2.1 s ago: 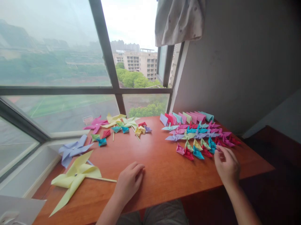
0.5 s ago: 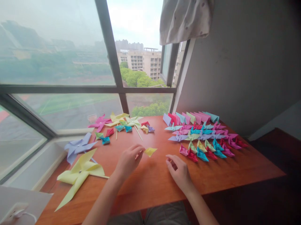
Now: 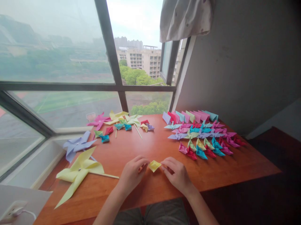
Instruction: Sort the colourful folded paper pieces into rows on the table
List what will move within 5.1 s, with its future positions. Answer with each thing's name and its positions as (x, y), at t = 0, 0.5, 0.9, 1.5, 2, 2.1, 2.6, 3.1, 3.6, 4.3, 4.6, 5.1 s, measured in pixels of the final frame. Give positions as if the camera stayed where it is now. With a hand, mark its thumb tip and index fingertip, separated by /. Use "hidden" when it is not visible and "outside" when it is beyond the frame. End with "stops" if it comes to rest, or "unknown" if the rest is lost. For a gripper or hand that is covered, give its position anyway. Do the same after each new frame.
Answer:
yellow paper boat: (155, 166) (162, 157) (225, 143) (235, 148) stops
teal paper boat: (104, 139) (104, 139) (104, 139) (104, 139) (104, 139) (104, 139) (104, 139) (104, 139) (107, 140) (111, 141) (138, 154) (156, 165)
left hand: (147, 165)/(150, 167) (144, 163)/(148, 160) (145, 164)/(148, 162) (145, 163)/(148, 161) (144, 163)/(148, 161) (145, 163)/(148, 161) (145, 164)/(148, 162) (144, 163)/(148, 162) (113, 140)/(112, 138) (108, 143)/(109, 145) (131, 156)/(134, 156) (147, 166)/(153, 165)
right hand: (164, 167)/(160, 166) (172, 161)/(167, 162) (235, 152)/(233, 150) (243, 155)/(241, 153) (243, 154)/(241, 152) (243, 154)/(241, 152) (244, 153)/(243, 149) (172, 157)/(169, 157) (169, 161)/(165, 160) (170, 160)/(165, 159) (168, 161)/(164, 160) (164, 165)/(161, 166)

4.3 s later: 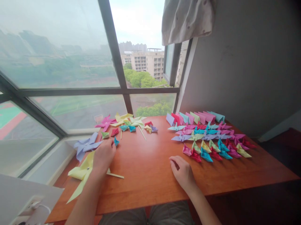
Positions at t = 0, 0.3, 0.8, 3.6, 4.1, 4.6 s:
teal paper boat: (116, 142) (141, 154) (159, 166) hidden (253, 149) (251, 150)
left hand: (113, 144)/(114, 145) (135, 157)/(138, 157) (150, 167)/(156, 166) (148, 164)/(151, 164) stops
right hand: (173, 162)/(169, 161) (172, 162)/(168, 162) (167, 167)/(165, 167) unknown

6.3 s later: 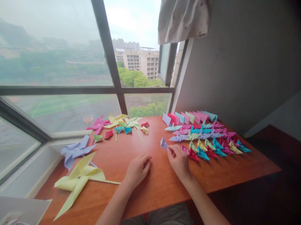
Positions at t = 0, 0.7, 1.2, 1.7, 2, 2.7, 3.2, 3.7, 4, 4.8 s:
lavender paper boat: (164, 144) (192, 164) stops
yellow paper boat: (144, 130) (144, 130) (144, 130) (144, 130) (144, 130) (144, 130) (144, 130) (149, 142) (151, 153) (149, 160)
left hand: (149, 162)/(152, 160) (150, 161)/(152, 160) (150, 161)/(153, 160) (149, 161)/(153, 160) (149, 162)/(153, 160) (145, 160)/(150, 158) (145, 161)/(150, 157) (140, 154)/(141, 148) (144, 155)/(145, 149) (146, 156)/(147, 157)
right hand: (170, 149)/(168, 149) (197, 173)/(195, 170) (198, 172)/(196, 169) (198, 172)/(198, 167) (185, 171)/(181, 165) (150, 148)/(147, 145) (144, 138)/(142, 134) (153, 150)/(149, 146) (157, 159)/(152, 156) (158, 164)/(154, 164)

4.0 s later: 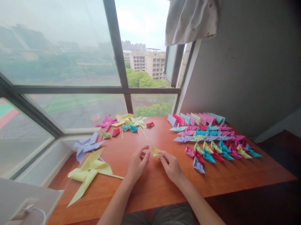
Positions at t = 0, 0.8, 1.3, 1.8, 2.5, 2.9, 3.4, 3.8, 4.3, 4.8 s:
yellow paper boat: (156, 151) (154, 158) (195, 158) (210, 165) stops
left hand: (149, 152)/(150, 148) (151, 154)/(152, 155) (151, 154)/(152, 153) (152, 156)/(153, 155) (152, 156)/(153, 155) (152, 156)/(154, 155) (152, 157)/(153, 155) (139, 137)/(140, 136) (139, 127)/(136, 127) (137, 130)/(137, 132)
right hand: (162, 157)/(157, 154) (163, 162)/(159, 162) (204, 172)/(201, 168) (217, 176)/(216, 172) (216, 175)/(214, 170) (205, 175)/(203, 168) (169, 167)/(165, 167) (162, 163)/(159, 164) stops

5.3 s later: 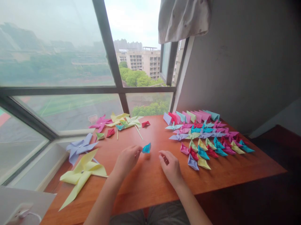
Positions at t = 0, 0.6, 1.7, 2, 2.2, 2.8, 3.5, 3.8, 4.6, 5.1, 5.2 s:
teal paper boat: (147, 149) (151, 165) (217, 164) (214, 161) stops
left hand: (139, 151)/(142, 153) (144, 165)/(148, 166) (142, 162)/(145, 159) (142, 162)/(144, 159) (142, 162)/(144, 159) (142, 162)/(144, 159) (142, 162)/(145, 159) (142, 162)/(145, 159) (105, 136)/(103, 136) (103, 135)/(101, 136) (100, 135)/(98, 137)
right hand: (161, 157)/(158, 155) (158, 161)/(153, 160) (225, 173)/(224, 170) (221, 169)/(220, 166) (221, 169)/(220, 166) (220, 168)/(219, 166) (221, 168)/(221, 164) (196, 165)/(193, 161) (163, 164)/(159, 164) stops

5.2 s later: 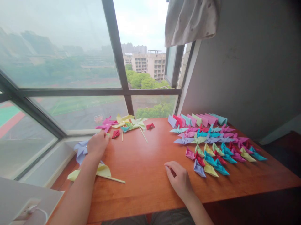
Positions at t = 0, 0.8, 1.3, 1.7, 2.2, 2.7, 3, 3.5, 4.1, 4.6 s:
light green paper boat: hidden (159, 168) (158, 169) (161, 165) (233, 165) (232, 166) stops
left hand: (106, 135)/(104, 138) (150, 168)/(154, 169) (149, 167)/(153, 163) (150, 167)/(153, 165) (150, 167)/(153, 166) (151, 167)/(154, 166) (151, 167)/(154, 166) (151, 167)/(154, 166) (151, 168)/(154, 167) (148, 165)/(152, 164)
right hand: (168, 167)/(164, 167) (169, 167)/(165, 164) (167, 169)/(164, 169) (169, 169)/(166, 170) (244, 176)/(242, 172) (242, 175)/(239, 171) (239, 174)/(238, 170) (240, 174)/(238, 170) (233, 170)/(233, 166) (171, 167)/(166, 164)

